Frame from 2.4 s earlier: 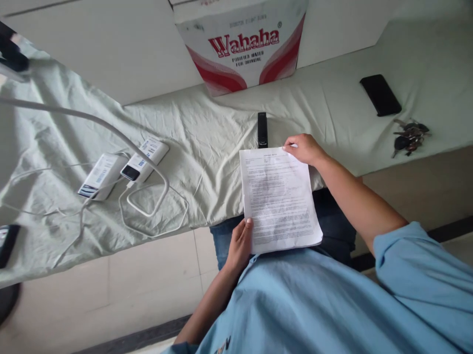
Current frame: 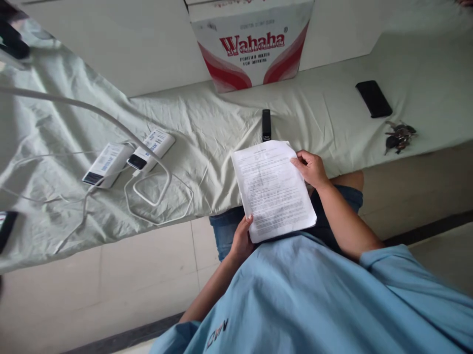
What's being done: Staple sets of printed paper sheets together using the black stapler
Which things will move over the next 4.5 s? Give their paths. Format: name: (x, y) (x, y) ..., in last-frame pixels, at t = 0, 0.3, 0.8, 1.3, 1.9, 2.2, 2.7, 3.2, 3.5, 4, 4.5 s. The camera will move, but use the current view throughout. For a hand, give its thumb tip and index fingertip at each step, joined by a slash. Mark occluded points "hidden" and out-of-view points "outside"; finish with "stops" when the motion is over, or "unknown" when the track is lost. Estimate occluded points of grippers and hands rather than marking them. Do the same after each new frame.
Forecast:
stack of printed paper sheets: (273, 190) (278, 191) (280, 189) (282, 188) (290, 191) (284, 189) (280, 187) (279, 188) stops
left hand: (254, 214)/(259, 213) (265, 218)/(267, 223) (247, 211)/(255, 215) (255, 216)/(260, 214) (254, 212)/(257, 204) (252, 212)/(256, 206) (253, 214)/(255, 207) (252, 213)/(255, 215) (252, 213)/(256, 216) (251, 212)/(254, 213) (248, 212)/(253, 211)
right hand: (290, 160)/(293, 164) (291, 159)/(297, 158) (301, 153)/(296, 153) (301, 152)/(299, 154) (312, 156)/(312, 160) (299, 154)/(299, 158) (295, 151)/(296, 155) (293, 152)/(298, 159) (294, 152)/(298, 159) (298, 147)/(298, 150) (293, 148)/(293, 150)

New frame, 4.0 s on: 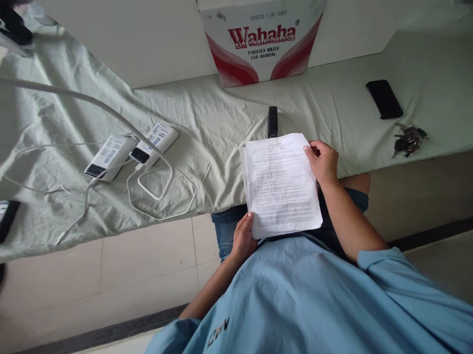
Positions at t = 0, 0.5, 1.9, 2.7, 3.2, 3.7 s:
left hand: (254, 210)/(257, 211) (251, 210)/(256, 210) (253, 210)/(256, 210) (252, 210)/(257, 210) (255, 208)/(260, 211) (259, 195)/(263, 200)
right hand: (305, 147)/(304, 150) (300, 147)/(299, 149) (273, 145)/(264, 144) (281, 147)/(280, 147) (284, 142)/(284, 145) (289, 132)/(287, 135)

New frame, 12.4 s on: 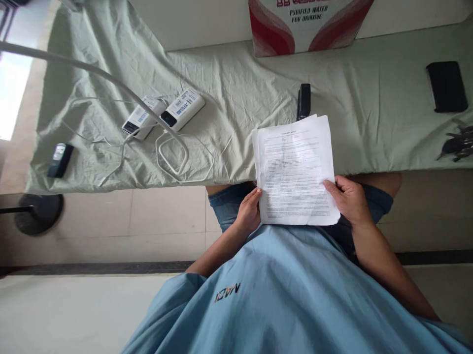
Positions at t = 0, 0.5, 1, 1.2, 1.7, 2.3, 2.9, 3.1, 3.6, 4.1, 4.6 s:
stack of printed paper sheets: (296, 172) (303, 170) (297, 169) (295, 170) (290, 170) (288, 173) (287, 178) (288, 180) (290, 181) (298, 176) (304, 168)
left hand: (264, 188)/(265, 188) (265, 188)/(265, 189) (263, 187)/(265, 190) (262, 188)/(263, 191) (262, 188)/(265, 190) (263, 186)/(269, 191) (258, 187)/(265, 194) (262, 190)/(269, 198) (264, 191)/(269, 203) (274, 180)/(279, 193) (282, 170)/(284, 188)
right hand: (323, 182)/(324, 190) (341, 176)/(340, 177) (329, 175)/(328, 176) (325, 174)/(324, 176) (318, 173)/(317, 175) (310, 139)/(303, 138) (292, 131)/(288, 134) (291, 129)/(289, 135) (298, 134)/(298, 139) (311, 123)/(310, 128) (317, 114)/(315, 119)

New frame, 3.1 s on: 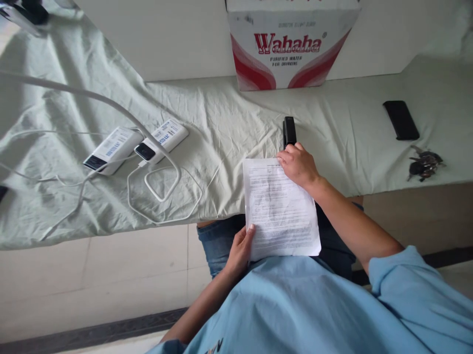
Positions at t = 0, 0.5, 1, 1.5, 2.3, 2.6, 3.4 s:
stack of printed paper sheets: (281, 208) (283, 210) (291, 203) (295, 195) (297, 196) (289, 208) (292, 204)
left hand: (255, 224)/(262, 229) (257, 225)/(264, 235) (268, 213)/(273, 224) (276, 202)/(278, 218) (276, 204)/(275, 218) (268, 222)/(268, 233) (272, 225)/(273, 229)
right hand: (280, 158)/(278, 162) (287, 162)/(287, 166) (298, 151)/(297, 155) (302, 142)/(300, 146) (303, 150)/(294, 135) (317, 156)/(313, 154) (314, 159)/(324, 168)

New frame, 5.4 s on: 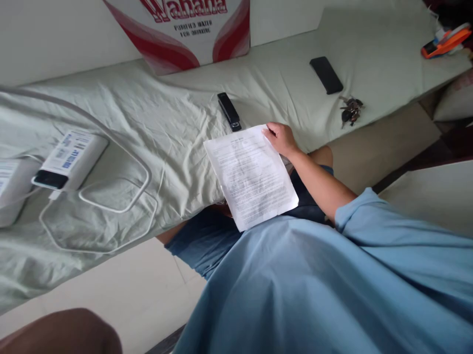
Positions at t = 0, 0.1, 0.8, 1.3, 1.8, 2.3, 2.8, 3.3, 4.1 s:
stack of printed paper sheets: (252, 177) (253, 177) (250, 178) (252, 178) (255, 176) (258, 171) (270, 174) (258, 170) (257, 170)
right hand: (263, 131)/(272, 136) (263, 131)/(272, 136) (262, 130)/(273, 136) (264, 130)/(276, 136) (263, 131)/(267, 130) (273, 119)/(272, 124) (283, 128)/(286, 130) (265, 125)/(268, 129) (271, 126)/(272, 128)

